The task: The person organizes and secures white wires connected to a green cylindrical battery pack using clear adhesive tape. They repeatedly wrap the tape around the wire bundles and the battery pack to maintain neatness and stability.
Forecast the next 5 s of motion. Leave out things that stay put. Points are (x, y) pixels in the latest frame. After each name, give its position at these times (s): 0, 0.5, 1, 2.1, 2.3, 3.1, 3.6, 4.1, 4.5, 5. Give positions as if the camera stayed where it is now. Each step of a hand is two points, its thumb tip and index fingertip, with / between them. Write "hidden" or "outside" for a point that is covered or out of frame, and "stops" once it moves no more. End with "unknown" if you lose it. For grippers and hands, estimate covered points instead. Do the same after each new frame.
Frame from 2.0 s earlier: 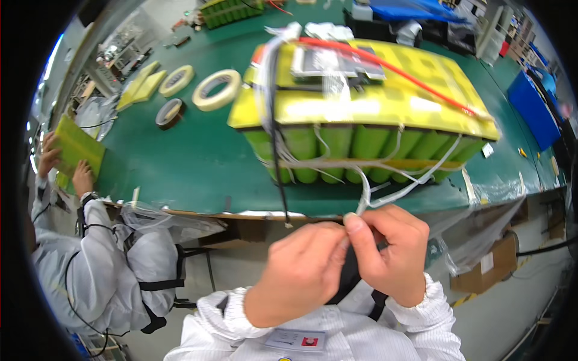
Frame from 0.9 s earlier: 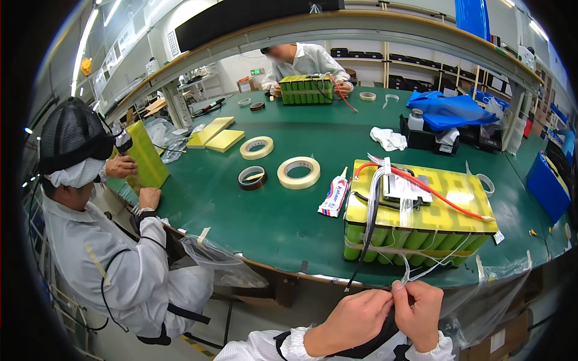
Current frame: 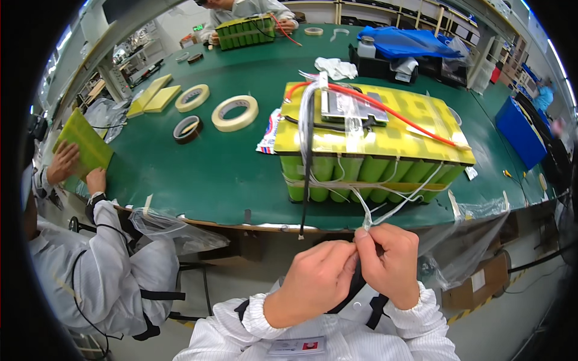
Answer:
bundle of white wires: (367, 215) (369, 213) (374, 210) (377, 220) (378, 220) (370, 218) (367, 215) (364, 214) (359, 203) (347, 213)
long strip of clear tape: (366, 226) (369, 225) (379, 221) (383, 234) (385, 234) (368, 229) (371, 242) (355, 242) (342, 252) (335, 259)
left hand: (354, 257)/(355, 249) (357, 259)/(360, 249) (276, 183)/(269, 170) (307, 183)/(270, 152) (306, 183)/(269, 151) (366, 239)/(359, 222) (366, 227)/(365, 224) (356, 229)/(355, 227) (343, 220)/(337, 221) (339, 236)/(336, 239)
right hand: (361, 236)/(369, 246) (366, 234)/(372, 245) (378, 228)/(384, 238) (380, 247)/(387, 253) (384, 247)/(391, 253) (353, 261)/(361, 240) (366, 263)/(396, 225) (389, 209)/(384, 206) (401, 193)/(394, 192) (377, 221)/(393, 191)

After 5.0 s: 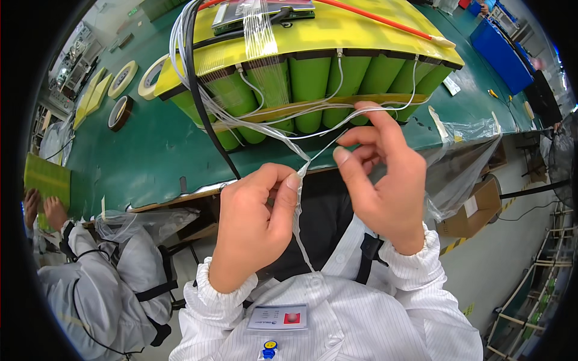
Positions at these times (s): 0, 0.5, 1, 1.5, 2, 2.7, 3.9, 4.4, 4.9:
bundle of white wires: (298, 150) (291, 146) stops
long strip of clear tape: (297, 212) (289, 209) (279, 210) (274, 206) (273, 186) (290, 209) (272, 177) (293, 159) (296, 163)
left hand: (294, 183)/(293, 186) (286, 178)/(282, 182) (273, 174)/(269, 181) (266, 175)/(263, 180) (265, 177)/(264, 169) (281, 171)/(296, 158) (290, 167)/(286, 161) (287, 160)/(283, 159) (288, 163)/(284, 159)
right hand: (340, 154)/(354, 111) (315, 155)/(346, 103) (313, 150)/(344, 105) (313, 149)/(341, 104) (317, 147)/(343, 103) (307, 159)/(335, 107) (311, 158)/(333, 122) (313, 154)/(330, 133) (321, 155)/(337, 117)

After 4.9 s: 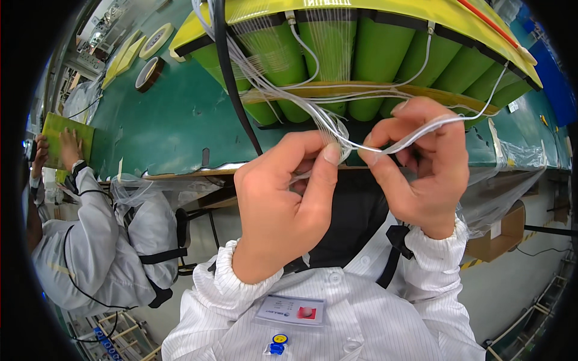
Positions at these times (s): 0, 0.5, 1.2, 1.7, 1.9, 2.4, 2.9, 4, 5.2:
long strip of clear tape: (341, 153) (341, 152) (340, 153) (349, 157) (352, 159) (346, 155) (337, 151) (329, 149) (332, 145)
small scrap of clear tape: (421, 132) (399, 123) (414, 148) (446, 155) (444, 153) (432, 145) (405, 139) (429, 153) (386, 129)
left hand: (332, 152)/(329, 146) (331, 153)/(328, 144) (333, 152)/(329, 147) (338, 152)/(334, 147) (340, 156)/(336, 150) (338, 155)/(334, 158) (329, 157)/(322, 154) (321, 156)/(315, 145) (326, 151)/(323, 140)
right hand: (371, 149)/(401, 110) (357, 132)/(389, 103) (352, 140)/(349, 117) (372, 160)/(378, 151) (378, 162)/(384, 158) (384, 161)/(394, 148) (355, 154)/(380, 142) (368, 165)/(416, 149) (345, 143)/(377, 129)

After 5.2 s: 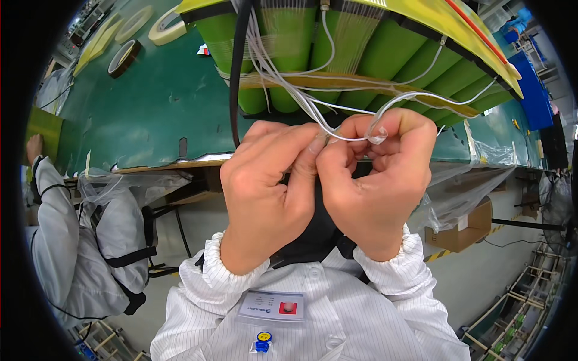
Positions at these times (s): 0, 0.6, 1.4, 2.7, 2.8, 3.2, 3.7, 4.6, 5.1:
bundle of white wires: (321, 122) (325, 123) (323, 122) (316, 133) (314, 131) (309, 132) (299, 128) (313, 113) (314, 116)
long strip of clear tape: (322, 137) (325, 138) (322, 142) (316, 149) (318, 147) (313, 150) (303, 147) (317, 144) (317, 142)
small scrap of clear tape: (378, 125) (393, 144) (387, 141) (388, 164) (397, 161) (392, 164) (409, 166) (408, 133) (420, 140)
left hand: (315, 144)/(313, 133) (318, 141)/(314, 134) (318, 144)/(319, 133) (311, 151)/(308, 141) (310, 152)/(308, 143) (301, 148)/(308, 143) (298, 141)/(301, 137) (307, 140)/(329, 116) (306, 140)/(323, 114)
right hand: (335, 136)/(371, 124) (354, 146)/(398, 134) (338, 144)/(383, 128) (333, 159)/(384, 148) (337, 158)/(390, 147) (377, 176)/(395, 163) (421, 173)/(414, 160) (398, 142)/(404, 134) (425, 155)/(427, 149)

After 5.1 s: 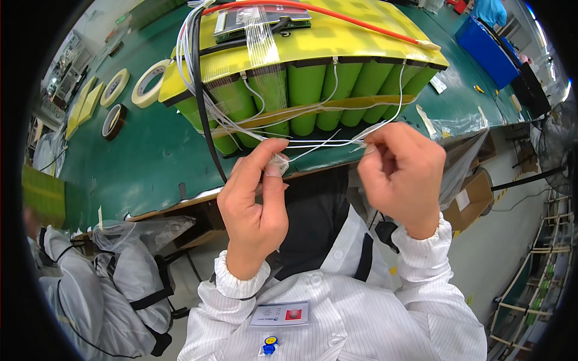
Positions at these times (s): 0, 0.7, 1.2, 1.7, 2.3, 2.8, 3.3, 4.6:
bundle of white wires: (271, 144) (272, 144) (266, 146) (242, 163) (229, 156) (238, 160) (253, 158) (252, 167)
long strip of clear tape: (280, 164) (277, 164) (271, 167) (261, 218) (254, 218) (261, 228) (262, 175) (263, 180)
small scrap of clear tape: (363, 138) (394, 128) (426, 108) (442, 152) hidden hidden hidden hidden
left hand: (271, 165)/(279, 141) (270, 166)/(277, 140) (262, 166)/(270, 140) (235, 178)/(240, 161) (225, 175)/(224, 150) (241, 175)/(226, 156) (255, 176)/(236, 157) (258, 192)/(235, 170)
right hand: (372, 149)/(371, 143) (408, 127)/(410, 126) (444, 115)/(441, 113) (458, 160)/(446, 163) (408, 157)/(412, 157) (422, 170)/(422, 161) (416, 161)/(415, 161) (418, 158)/(420, 169)

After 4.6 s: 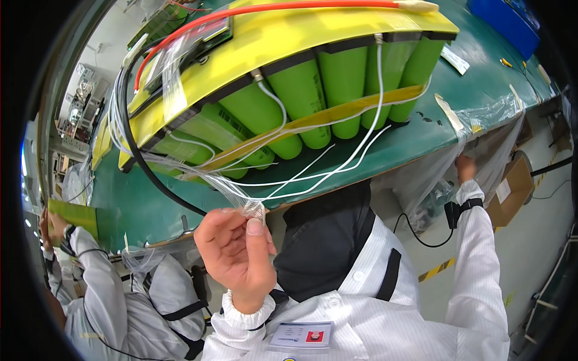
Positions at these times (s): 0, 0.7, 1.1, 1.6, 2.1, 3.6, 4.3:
bundle of white wires: (242, 199) (255, 195) (255, 194) (256, 194) (266, 179) (237, 156) (230, 157)
long strip of clear tape: (255, 211) (266, 208) (265, 206) (265, 208) (274, 192) (270, 272) (261, 281)
left hand: (252, 223)/(223, 205) (269, 225)/(238, 206) (269, 224)/(238, 205) (265, 223)/(237, 205) (275, 210)/(251, 183) (199, 178)/(204, 171) (218, 164)/(234, 184)
right hand: (454, 149)/(457, 160) (455, 150)/(449, 155) (450, 163)/(460, 158) (456, 155)/(459, 155) (441, 191)/(435, 158) (256, 178)/(257, 185) (255, 179)/(262, 198)

